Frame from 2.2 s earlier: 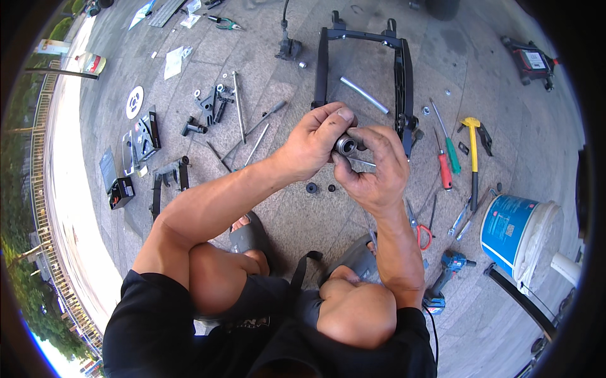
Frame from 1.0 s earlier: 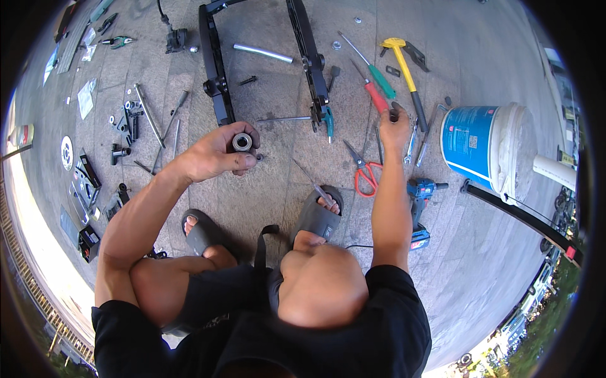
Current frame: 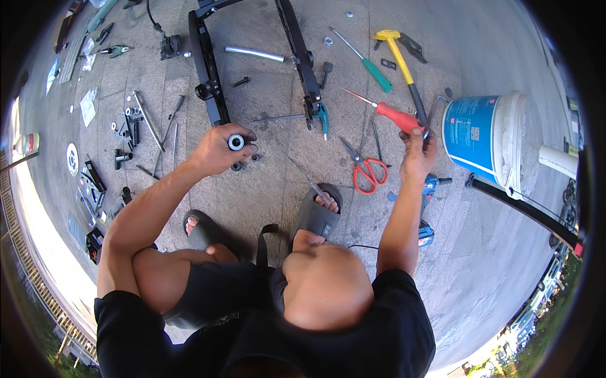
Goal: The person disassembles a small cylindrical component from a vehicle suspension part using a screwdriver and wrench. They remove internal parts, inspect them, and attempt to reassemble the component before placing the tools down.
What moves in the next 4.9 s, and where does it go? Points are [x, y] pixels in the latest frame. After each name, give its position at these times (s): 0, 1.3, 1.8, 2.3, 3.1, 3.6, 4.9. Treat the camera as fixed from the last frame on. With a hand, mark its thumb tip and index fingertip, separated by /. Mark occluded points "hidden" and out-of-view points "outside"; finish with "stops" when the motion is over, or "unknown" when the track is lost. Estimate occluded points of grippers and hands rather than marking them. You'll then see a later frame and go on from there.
cylindrical metal bushing: [236, 143] [140, 247] [127, 296] [84, 304] [8, 226] hidden hidden
red-handled screwdriver: [396, 116] [333, 104] [333, 104] [333, 104] hidden hidden hidden
short dark socket: [424, 134] [373, 241] [190, 361] [39, 291] hidden hidden hidden
left hand: [251, 151]/[249, 139] [143, 239]/[144, 232] [124, 286]/[130, 281] [77, 289]/[86, 291] [6, 215]/[10, 219] unknown
right hand: [413, 129]/[417, 123] [357, 253]/[350, 219] [187, 363]/[193, 331] [41, 311]/[47, 275] unknown

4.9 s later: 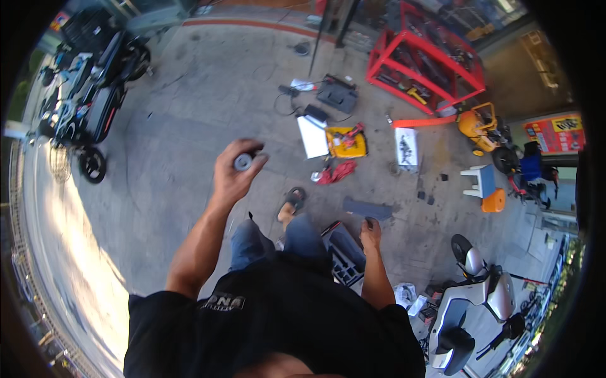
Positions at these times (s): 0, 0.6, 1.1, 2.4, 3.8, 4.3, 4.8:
cylindrical metal bushing: [243, 163] [281, 46] [374, 41] [432, 11] [402, 38] [402, 38] [396, 36]
short dark socket: [369, 223] [400, 132] [429, 28] hidden hidden hidden hidden
long black socket: hidden hidden hidden [442, 4] [420, 24] hidden hidden
left hand: [264, 159]/[258, 148] [296, 50]/[294, 49] [383, 44]/[378, 44] [438, 14]/[433, 11] [410, 38]/[404, 42] [409, 37]/[404, 42] [403, 35]/[398, 40]
right hand: [361, 230]/[363, 229] [394, 126]/[398, 126] [427, 27]/[429, 26] [442, 6]/outside [416, 23]/[420, 22] [406, 21]/[415, 18] [415, 42]/[416, 29]

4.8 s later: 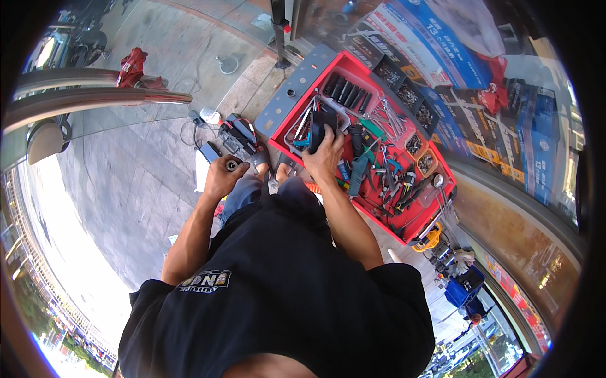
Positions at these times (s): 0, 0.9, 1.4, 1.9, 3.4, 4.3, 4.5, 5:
cylindrical metal bushing: [231, 165] [219, 177] [274, 143] [285, 144] [250, 174] [240, 264] [263, 271] [277, 287]
flat black case: [322, 129] [313, 137] [313, 137] [313, 137] [313, 137] hidden hidden hidden
black deep socket: [365, 103] [360, 98] [294, 133] [294, 144] [374, 93] [221, 180] [174, 208] [162, 258]
left hand: [247, 164]/[239, 168] [235, 174]/[230, 176] [291, 149]/[282, 142] [299, 152]/[292, 139] [265, 175]/[256, 174] [239, 258]/[245, 260] [259, 267]/[266, 266] [270, 284]/[276, 282]
right hand: [307, 150]/[330, 125] [358, 98]/[365, 91] [314, 144]/[319, 119] [309, 153]/[313, 131] [364, 94]/[371, 93] [228, 172]/[227, 165] [185, 197]/[183, 192] [165, 247]/[166, 244]

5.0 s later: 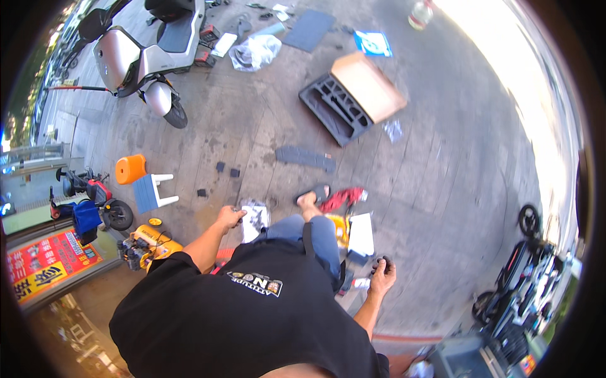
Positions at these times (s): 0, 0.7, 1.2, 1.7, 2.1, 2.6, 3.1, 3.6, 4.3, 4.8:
cylindrical metal bushing: [237, 211] [217, 96] [213, 34] [225, 21] [235, 12] [229, 30] [287, 5] [281, 13] outside outside
black deep socket: [385, 265] [384, 110] [346, 42] [343, 13] outside outside [269, 16] [267, 7] outside outside
left hand: [245, 213]/[240, 216] [229, 174]/[226, 181] [220, 29]/[219, 35] [225, 64]/[223, 69] [242, 7]/[242, 13] [236, 25]/[237, 30] [287, 1]/[288, 4] [282, 10]/[282, 12] outside outside
right hand: [383, 261]/[384, 258] [375, 108]/[377, 109] [338, 40]/[342, 42] [336, 11]/[338, 15] outside outside [271, 14]/[271, 15] [266, 5]/[264, 6] outside outside

